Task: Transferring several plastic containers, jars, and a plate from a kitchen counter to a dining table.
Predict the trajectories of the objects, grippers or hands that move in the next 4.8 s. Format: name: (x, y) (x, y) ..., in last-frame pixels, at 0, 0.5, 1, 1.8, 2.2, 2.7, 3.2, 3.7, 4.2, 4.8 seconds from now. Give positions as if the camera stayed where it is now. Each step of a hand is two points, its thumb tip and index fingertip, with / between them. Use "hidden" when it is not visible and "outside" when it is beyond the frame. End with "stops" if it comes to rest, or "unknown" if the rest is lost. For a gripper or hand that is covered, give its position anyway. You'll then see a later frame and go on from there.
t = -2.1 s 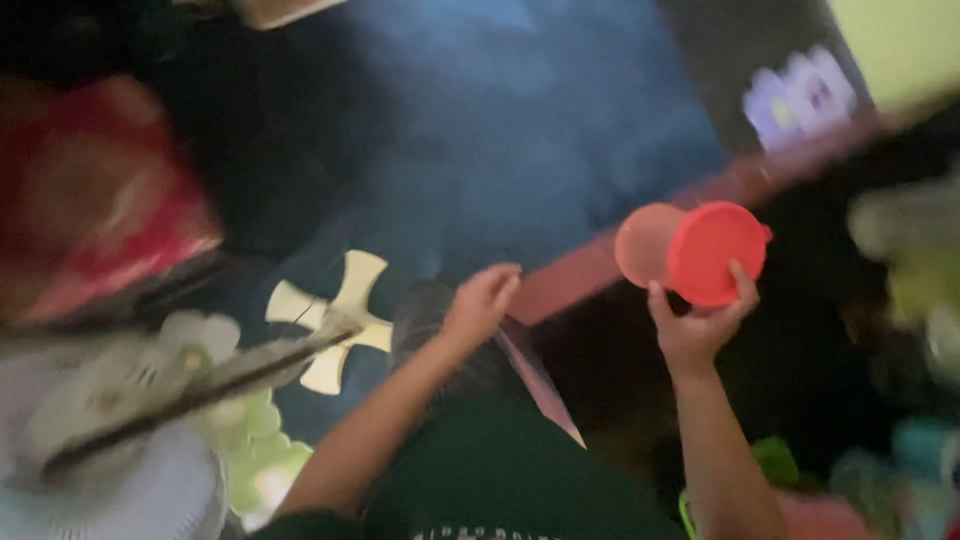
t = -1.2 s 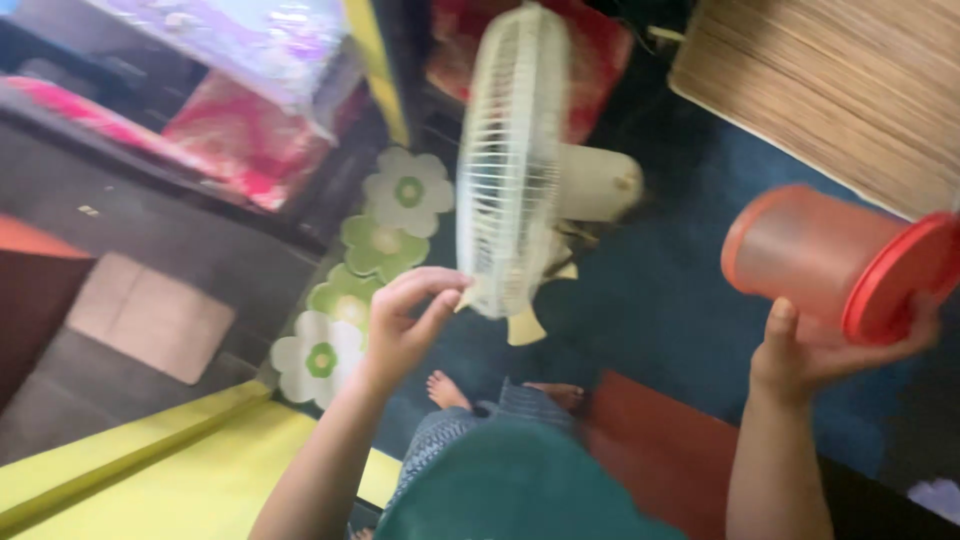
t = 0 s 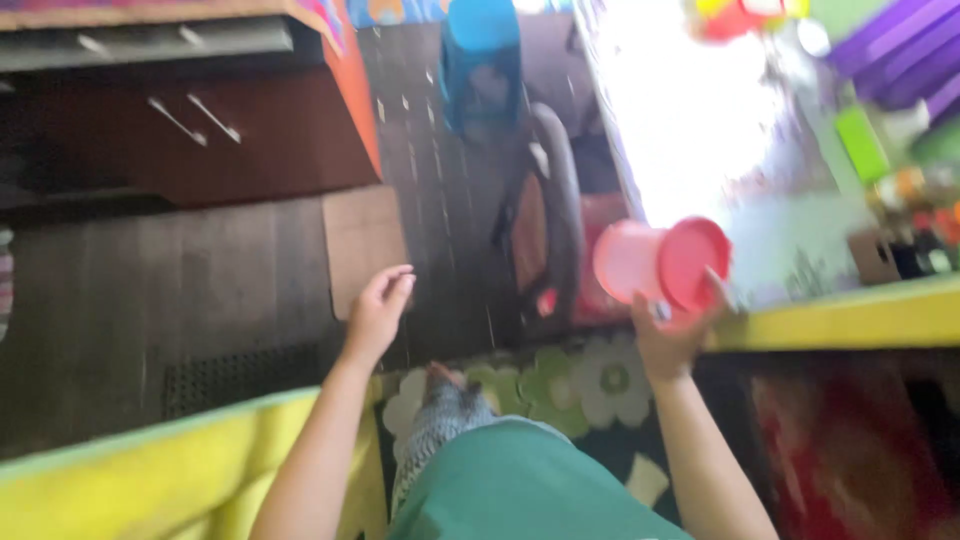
round red-lidded plastic container: (663, 266) (594, 105) outside outside outside outside outside outside outside hidden
left hand: (409, 274)/(411, 263) (313, 116)/(320, 112) outside outside outside outside outside outside outside (619, 48)/(632, 68)
right hand: (636, 294)/(708, 269) (571, 132)/(629, 110) outside outside outside outside outside outside outside (379, 82)/(387, 104)

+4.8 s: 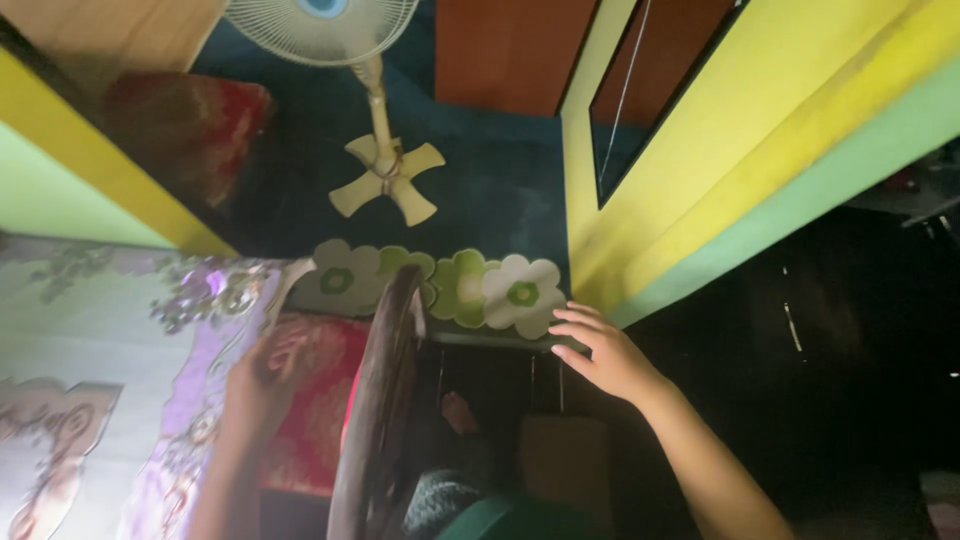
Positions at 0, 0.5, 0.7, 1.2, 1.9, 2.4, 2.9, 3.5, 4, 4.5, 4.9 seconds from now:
left hand: (305, 345)/(299, 326) (372, 178)/(374, 165) (390, 138)/(388, 130) (465, 23)/(457, 23) outside outside outside outside outside outside outside
right hand: (557, 353)/(552, 332) (559, 188)/(558, 180) (560, 135)/(559, 129) (573, 5)/(572, 1) outside outside outside outside outside outside outside

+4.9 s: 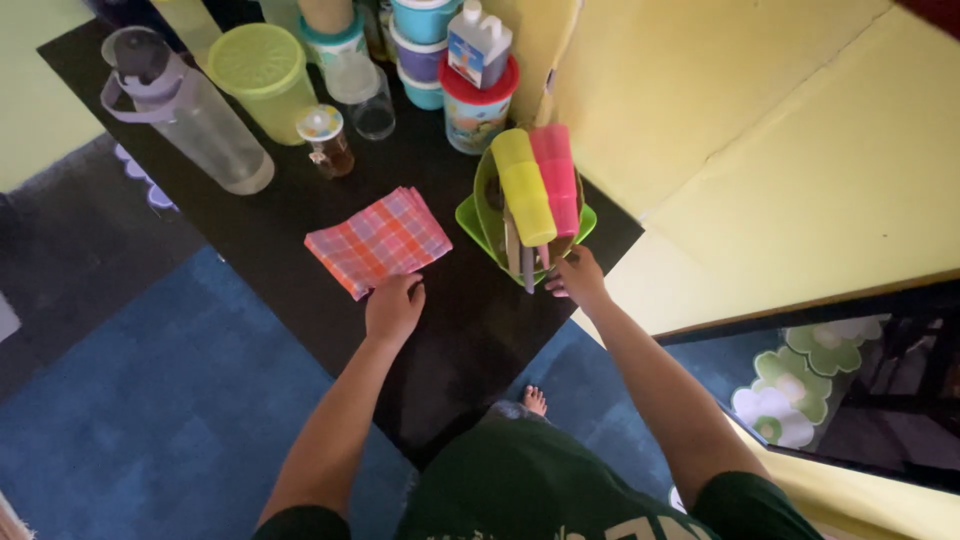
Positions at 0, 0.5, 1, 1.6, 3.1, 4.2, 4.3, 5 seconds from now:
square green plate: (523, 228) (523, 228) (523, 228) (523, 228) (523, 228) (523, 228) (468, 300) (459, 257)
olive green bowl with cups and utensils: (530, 199) (527, 200) (515, 214) (482, 244) (359, 377) stops
left hand: (420, 285)/(417, 278) (408, 319)/(404, 309) (444, 269)/(438, 258) (415, 227)/(434, 226) (287, 356)/(319, 344) (237, 365)/(252, 350) (237, 368)/(250, 354) (231, 368)/(236, 349)
right hand: (556, 257)/(565, 246) (550, 248)/(564, 235) (544, 258)/(556, 252) (535, 269)/(540, 249) (443, 368)/(447, 347) (507, 316)/(519, 294) (531, 307)/(556, 285) (543, 250)/(547, 242)

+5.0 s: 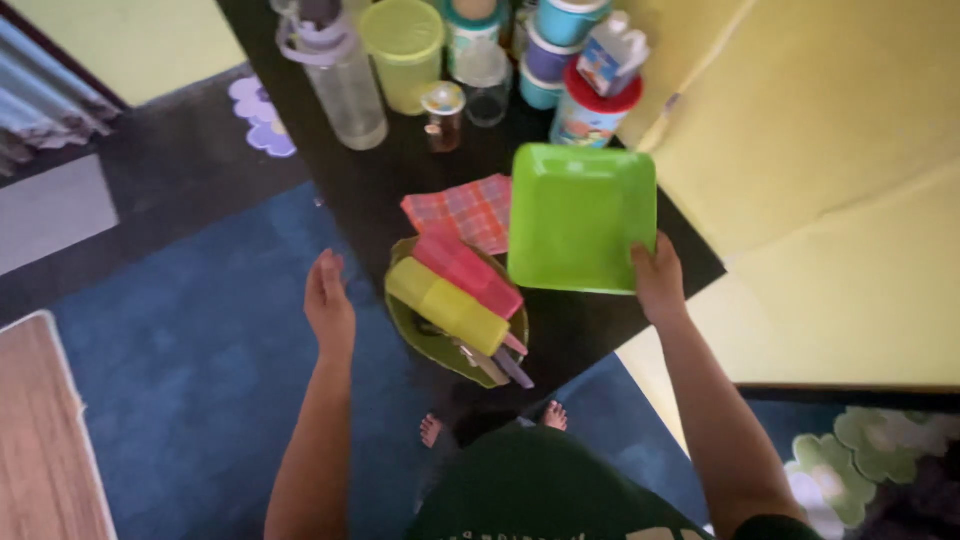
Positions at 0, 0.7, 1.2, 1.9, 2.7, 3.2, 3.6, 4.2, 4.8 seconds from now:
square green plate: (582, 219) (301, 335) outside outside outside outside outside outside outside
left hand: (326, 266)/(330, 252) (275, 402)/(244, 387) outside outside outside outside outside outside outside
right hand: (641, 245)/(644, 239) (361, 265)/(351, 253) outside outside outside outside outside outside outside

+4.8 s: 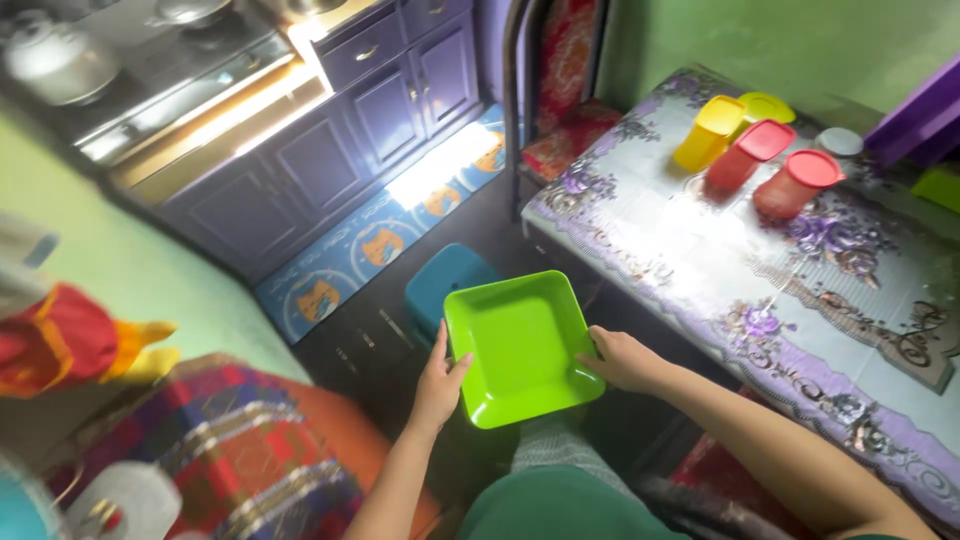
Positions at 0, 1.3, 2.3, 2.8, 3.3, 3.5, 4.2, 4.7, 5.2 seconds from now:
square green plate: (522, 347) (662, 169) (691, 163) hidden hidden hidden hidden hidden hidden
left hand: (467, 359)/(441, 323) (623, 167)/(626, 151) (778, 238)/(792, 232) (944, 534)/outside outside outside outside outside outside
right hand: (578, 359)/(594, 349) (681, 216)/(691, 220) (908, 407)/(931, 414) outside outside outside outside unknown

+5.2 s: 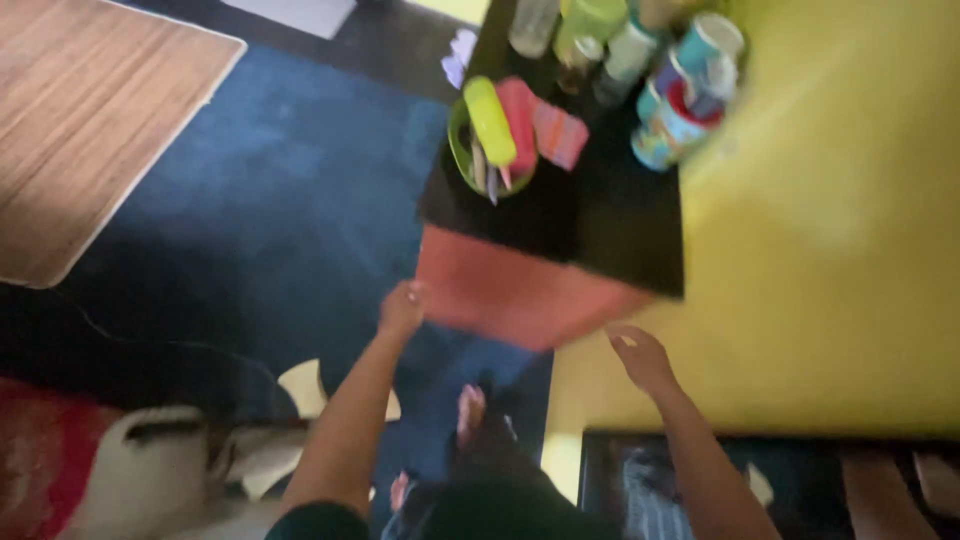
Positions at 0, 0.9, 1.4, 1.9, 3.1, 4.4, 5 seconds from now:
olive green bowl with cups and utensils: (494, 137) (497, 144) (486, 132) (478, 134) (286, 345) outside hidden
left hand: (417, 287)/(412, 279) (467, 206)/(472, 216) (431, 178)/(449, 175) (422, 172)/(436, 167) outside/(247, 521) outside unknown
right hand: (612, 336)/(610, 332) (540, 104)/(521, 123) (524, 92)/(499, 111) (521, 100)/(499, 112) (262, 140)/(210, 184) unknown

